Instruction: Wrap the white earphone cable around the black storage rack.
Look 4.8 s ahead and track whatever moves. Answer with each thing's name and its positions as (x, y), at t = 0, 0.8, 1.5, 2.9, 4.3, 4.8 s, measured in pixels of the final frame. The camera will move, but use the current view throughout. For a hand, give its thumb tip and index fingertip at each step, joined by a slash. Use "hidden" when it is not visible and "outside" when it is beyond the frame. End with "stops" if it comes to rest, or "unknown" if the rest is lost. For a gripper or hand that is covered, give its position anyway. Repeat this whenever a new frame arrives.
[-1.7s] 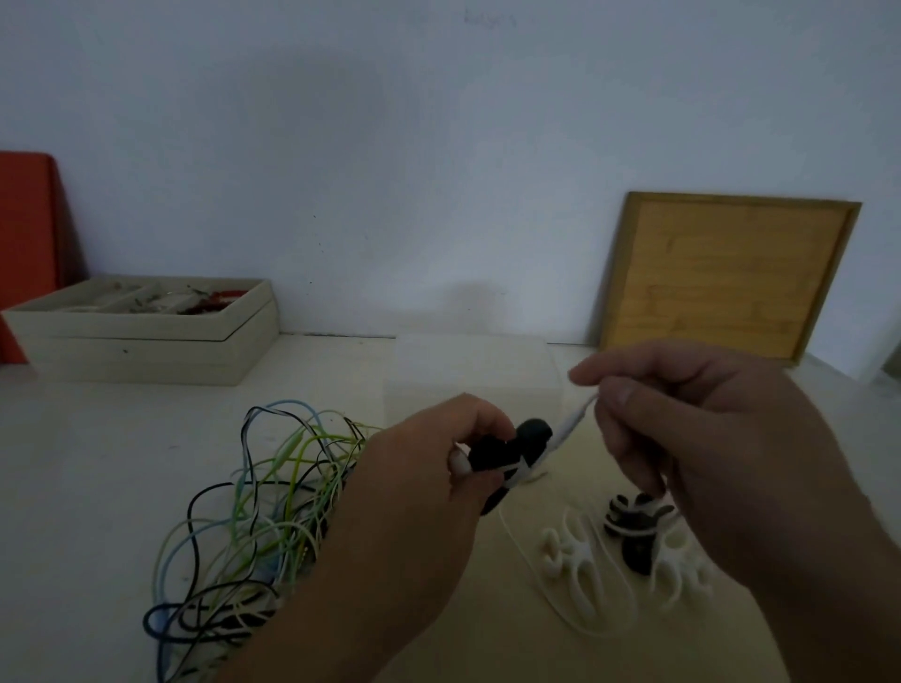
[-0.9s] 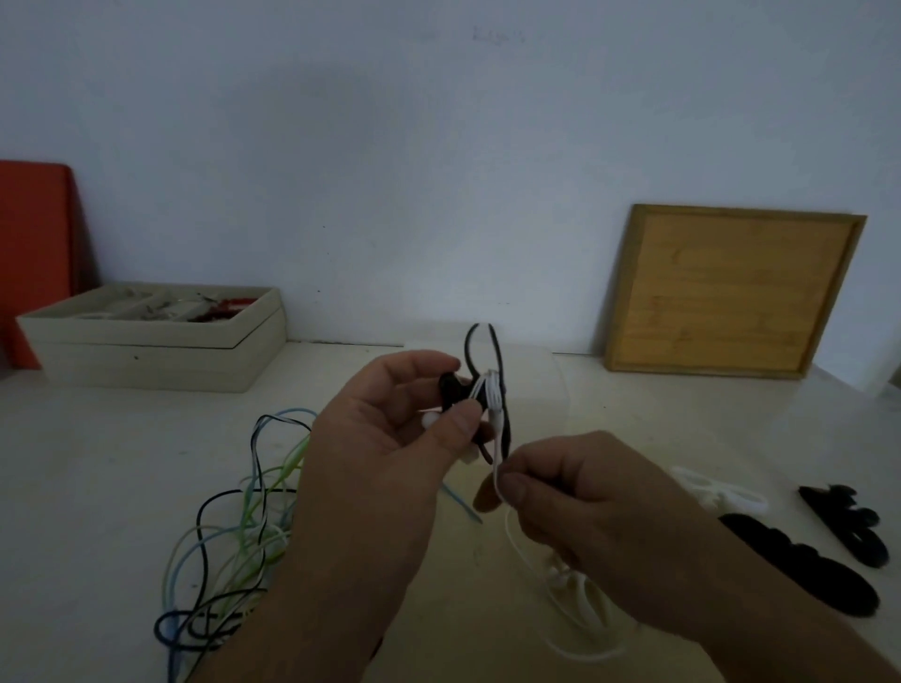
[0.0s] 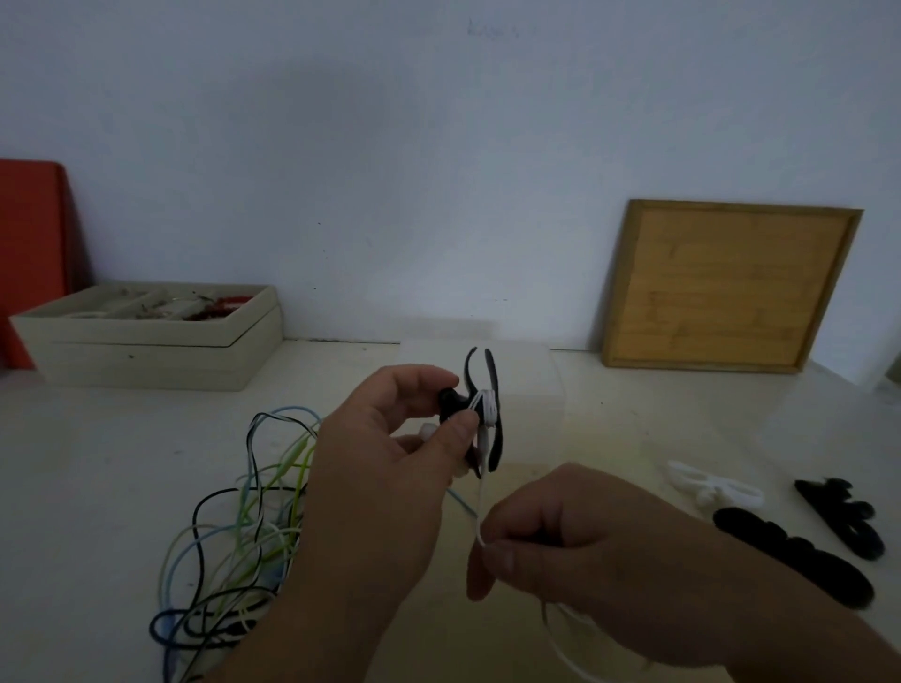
black earphone storage rack: (473, 411) (529, 468) (523, 452) (504, 435) (554, 490) (559, 500)
white earphone: (487, 414) (544, 479) (537, 459) (519, 444) (565, 498) (572, 508)
left hand: (468, 416)/(460, 387) (527, 474)/(533, 431) (541, 470)/(528, 427) (505, 442)/(507, 408) (550, 507)/(556, 459) (558, 519)/(562, 452)
right hand: (469, 535)/(461, 581) (599, 381)/(582, 419) (550, 412)/(548, 455) (558, 411)/(536, 446) (567, 377)/(575, 437) (567, 374)/(574, 434)

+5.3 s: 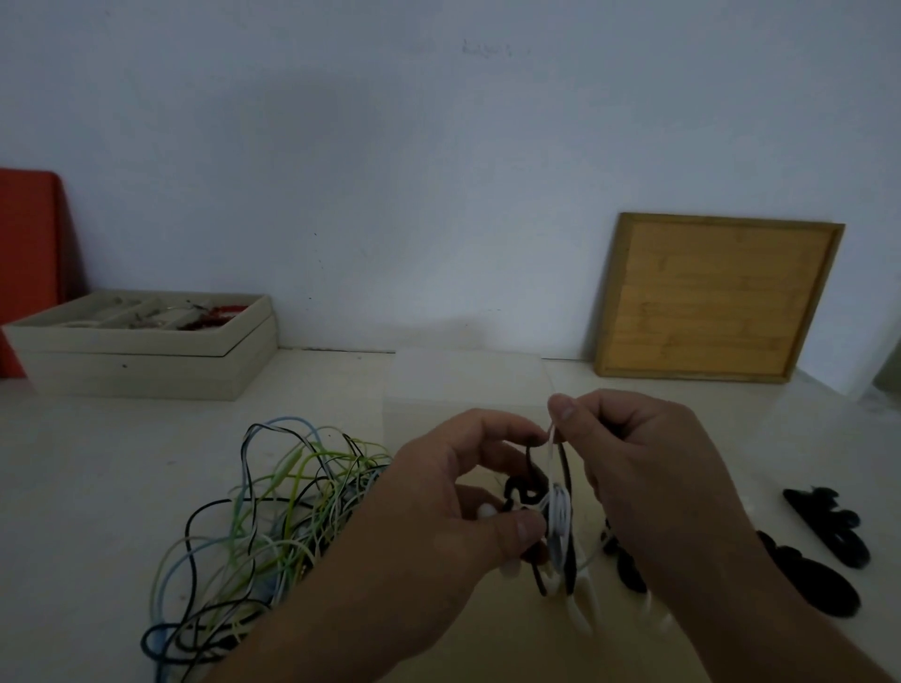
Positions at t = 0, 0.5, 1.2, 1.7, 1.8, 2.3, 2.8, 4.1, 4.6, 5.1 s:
black earphone storage rack: (545, 510) (462, 435) (499, 472) (516, 463) (492, 435) (437, 413) (500, 475) (469, 430) (539, 501) (461, 407)
white earphone: (559, 518) (475, 442) (513, 482) (523, 464) (499, 432) (451, 414) (515, 482) (485, 436) (553, 512) (472, 405)
left hand: (543, 523)/(558, 446) (454, 440)/(443, 388) (491, 480)/(489, 421) (522, 491)/(510, 413) (490, 452)/(479, 390) (441, 414)/(411, 377) (500, 480)/(494, 430) (471, 437)/(450, 398) (537, 515)/(543, 449) (484, 428)/(440, 367)
right hand: (551, 394)/(553, 449) (472, 506)/(462, 556) (533, 441)/(543, 480) (518, 439)/(521, 487) (507, 450)/(502, 502) (484, 536)/(470, 571) (571, 399)/(570, 444) (497, 507)/(485, 530) (569, 390)/(574, 441) (556, 454)/(532, 433)

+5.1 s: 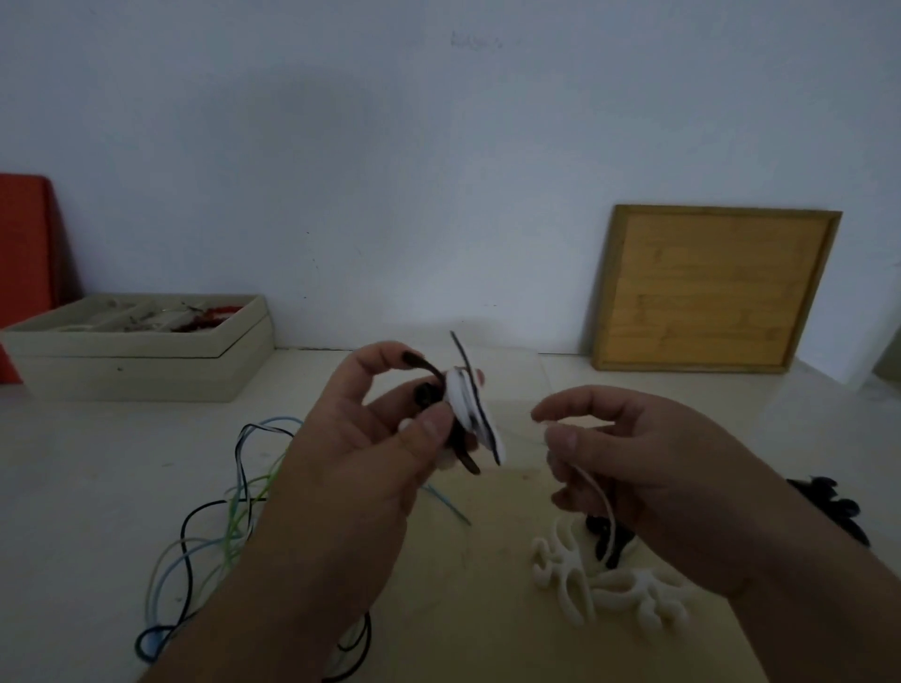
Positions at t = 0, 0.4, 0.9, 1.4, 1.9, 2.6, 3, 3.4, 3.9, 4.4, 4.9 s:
black earphone storage rack: (452, 403) (427, 391) (457, 404) (469, 428) (521, 492) (465, 427) (490, 468) (531, 504) (480, 423) (472, 419) (468, 420)
white earphone: (463, 401) (438, 389) (467, 401) (485, 431) (533, 502) (478, 429) (502, 477) (542, 514) (489, 424) (484, 423) (484, 431)
left hand: (476, 423)/(430, 363) (424, 409)/(404, 363) (444, 418)/(430, 362) (465, 436)/(450, 384) (518, 498)/(526, 434) (467, 433)/(440, 385) (491, 469)/(483, 416) (526, 517)/(537, 445) (483, 436)/(459, 368) (470, 428)/(457, 395) (486, 430)/(472, 412)
right hand: (548, 448)/(525, 427) (625, 381)/(596, 375) (474, 482)/(459, 488) (496, 457)/(500, 515) (573, 377)/(568, 427) (479, 504)/(476, 556) (521, 452)/(511, 495) (560, 391)/(561, 433) (486, 467)/(488, 512) (488, 479)/(491, 530) (476, 467)/(476, 365)

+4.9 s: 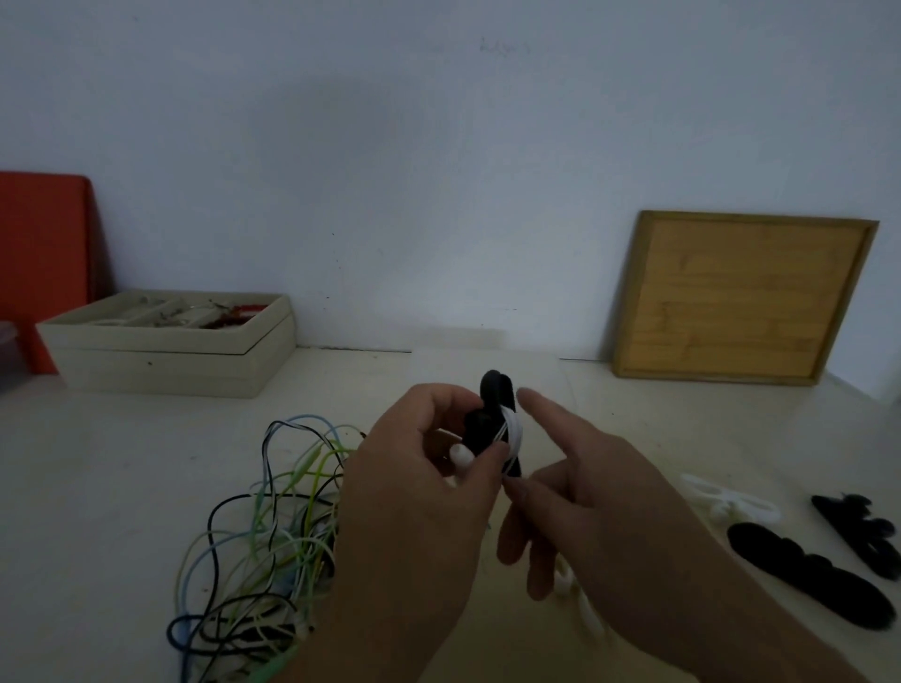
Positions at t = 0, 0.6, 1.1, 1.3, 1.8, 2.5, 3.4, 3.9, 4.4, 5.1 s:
black earphone storage rack: (494, 424) (490, 416) (535, 454) (553, 486) (545, 486) (525, 442) (500, 438) (531, 498) (500, 489) (494, 435)
white earphone: (510, 435) (501, 422) (547, 459) (566, 491) (543, 506) (532, 422) (526, 448) (561, 512) (537, 483) (501, 439)
left hand: (512, 435)/(499, 416) (486, 422)/(478, 396) (543, 466)/(545, 435) (546, 499)/(568, 461) (532, 491)/(567, 447) (521, 453)/(497, 402) (515, 465)/(515, 414) (555, 515)/(566, 478) (540, 471)/(514, 471) (533, 433)/(504, 429)
right hand: (501, 471)/(502, 369) (549, 432)/(523, 430) (530, 439)/(495, 443) (536, 439)/(514, 470) (528, 491)/(501, 500) (548, 414)/(521, 409) (554, 439)/(554, 469) (551, 445)/(548, 450) (496, 453)/(479, 433) (506, 453)/(509, 451)

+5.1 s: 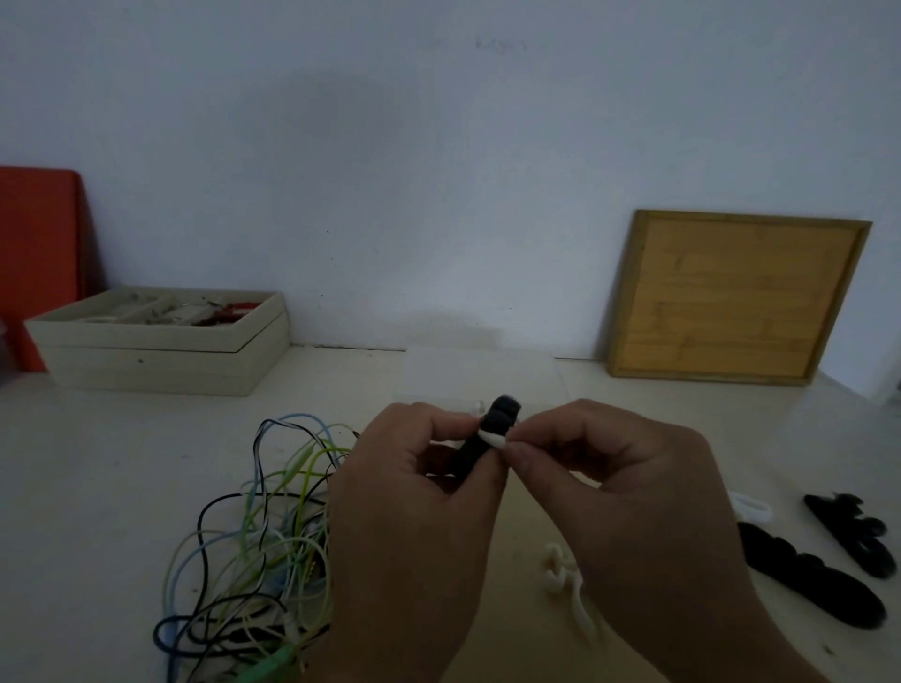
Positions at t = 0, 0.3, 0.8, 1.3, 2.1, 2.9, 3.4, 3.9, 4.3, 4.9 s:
black earphone storage rack: (486, 434) (492, 430) (498, 429) (516, 414) (510, 434) (514, 447) (530, 488) (570, 476) (547, 457) (545, 461)
white earphone: (493, 438) (500, 437) (499, 416) (511, 412) (511, 428) (516, 444) (507, 476) (544, 483) (533, 491) (530, 496)
clear plastic storage box with lid: (483, 389) (483, 389) (483, 389) (483, 389) (483, 389) (483, 389) (483, 389) (483, 389) (509, 404) (532, 410)
left hand: (525, 431)/(496, 428) (526, 441)/(495, 419) (518, 440)/(499, 441) (534, 457)/(498, 450) (504, 449)/(515, 409) (506, 456)/(526, 422) (506, 475)/(490, 448) (495, 414)/(501, 351) (518, 418)/(513, 396) (531, 377)/(512, 366)
right hand: (498, 452)/(501, 450) (507, 449)/(506, 451) (514, 436)/(519, 453) (522, 427)/(525, 434) (514, 455)/(520, 443) (518, 457)/(539, 445) (501, 505)/(503, 462) (552, 491)/(533, 462) (530, 465)/(514, 426) (535, 465)/(518, 432)

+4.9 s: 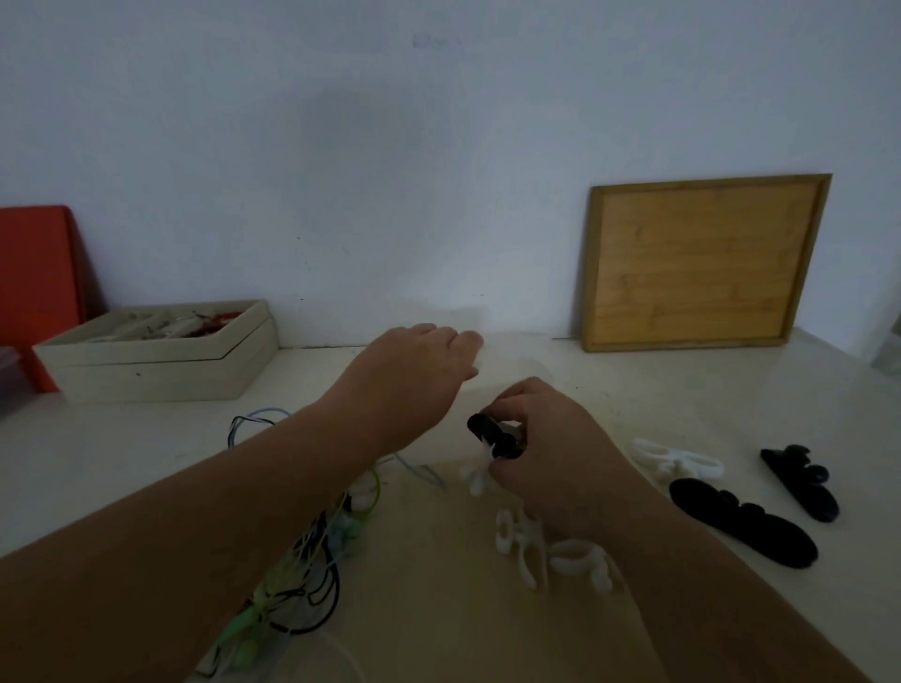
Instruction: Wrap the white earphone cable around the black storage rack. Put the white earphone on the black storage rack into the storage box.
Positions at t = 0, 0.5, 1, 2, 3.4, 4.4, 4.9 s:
black earphone storage rack: (496, 435) (507, 421) (500, 420) (416, 409) stops
white earphone: (480, 468) (495, 442) (476, 434) hidden (417, 415) stops
clear plastic storage box with lid: (472, 387) (453, 378) (442, 384) (435, 373) (445, 371) stops
tangled bunch of colored earphones: (306, 556) (306, 556) (306, 556) (306, 556) (280, 562) (294, 537) (328, 564)
black-and-white earphone cable: hidden hidden hidden hidden (379, 461) (425, 520) (410, 426)
left hand: (472, 357)/(464, 350) (384, 281)/(399, 257) (411, 373)/(392, 345) (375, 386)/(398, 354) (373, 490)/(369, 453) (295, 451)/(315, 374) (369, 510)/(369, 498)
right hand: (486, 440)/(473, 410) (498, 437)/(476, 402) (479, 429)/(476, 391) (418, 417)/(439, 411) (408, 460)/(380, 436) (436, 567)/(451, 547) (440, 398)/(432, 416)

